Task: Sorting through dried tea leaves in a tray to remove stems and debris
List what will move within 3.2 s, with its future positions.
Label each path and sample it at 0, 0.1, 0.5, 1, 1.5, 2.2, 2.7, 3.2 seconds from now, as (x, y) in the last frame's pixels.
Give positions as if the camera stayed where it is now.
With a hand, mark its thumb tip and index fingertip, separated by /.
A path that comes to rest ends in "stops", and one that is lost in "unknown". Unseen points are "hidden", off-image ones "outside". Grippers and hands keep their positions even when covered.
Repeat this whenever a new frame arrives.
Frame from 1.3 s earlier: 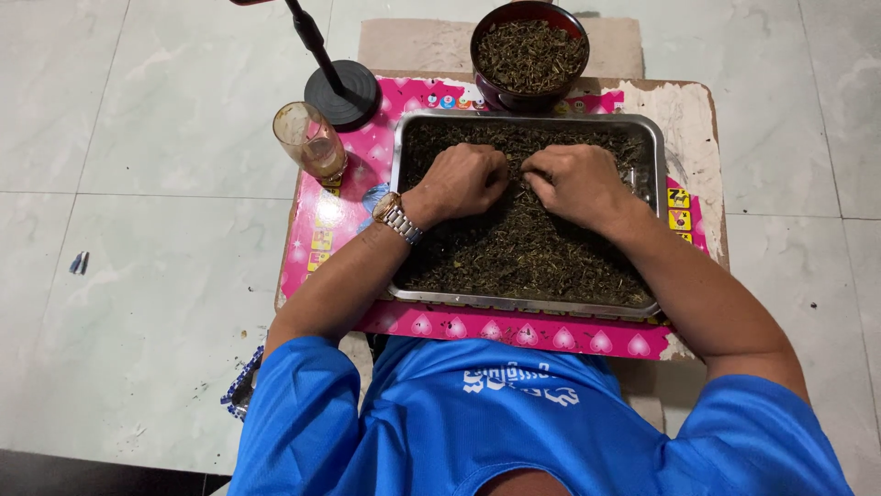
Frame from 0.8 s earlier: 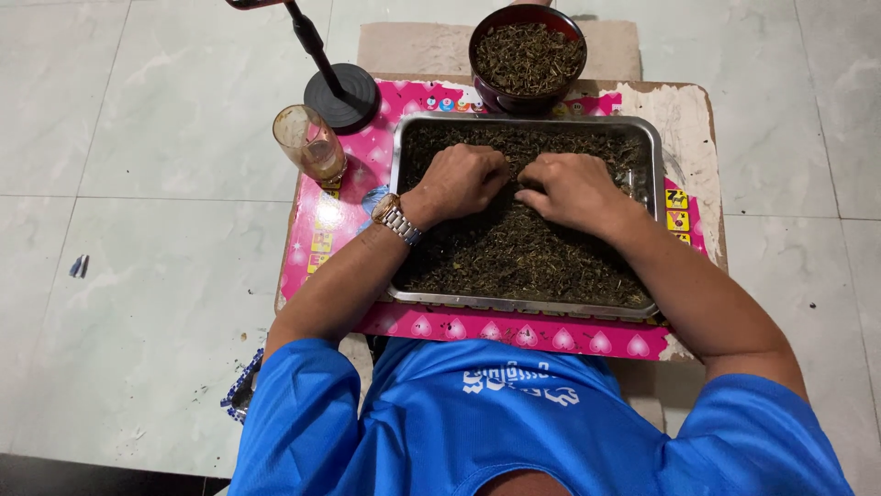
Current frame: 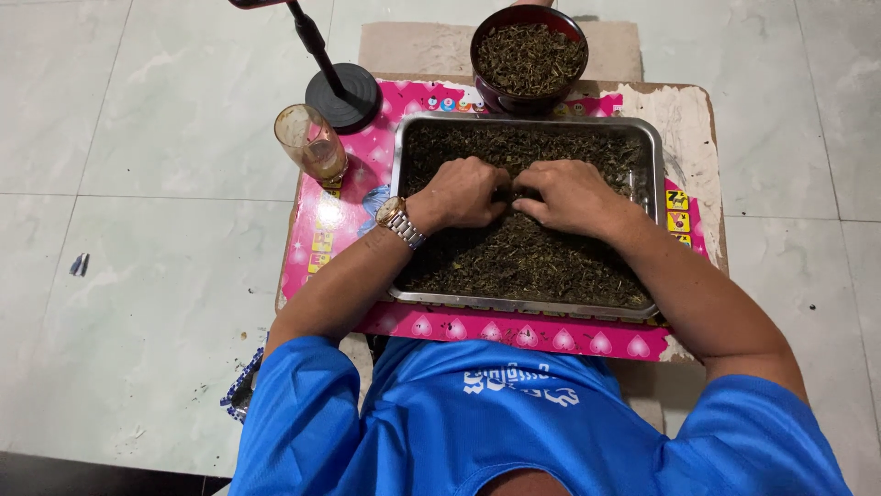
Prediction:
pinch of dried tea stems: hidden (514, 192) (523, 175) (542, 110) hidden hidden hidden hidden
left hand: (498, 204)/(500, 194) (499, 200)/(501, 191) (502, 182)/(502, 174) (509, 176)/(498, 176) (480, 159)/(484, 157) (482, 168)/(486, 167) (486, 168)/(486, 166) (503, 174)/(505, 167)
right hand: (518, 201)/(519, 188) (518, 198)/(520, 188) (524, 182)/(529, 181) (543, 113)/(546, 115) (549, 137)/(540, 125) (524, 167)/(523, 165) (527, 158)/(533, 154) (524, 161)/(519, 143)

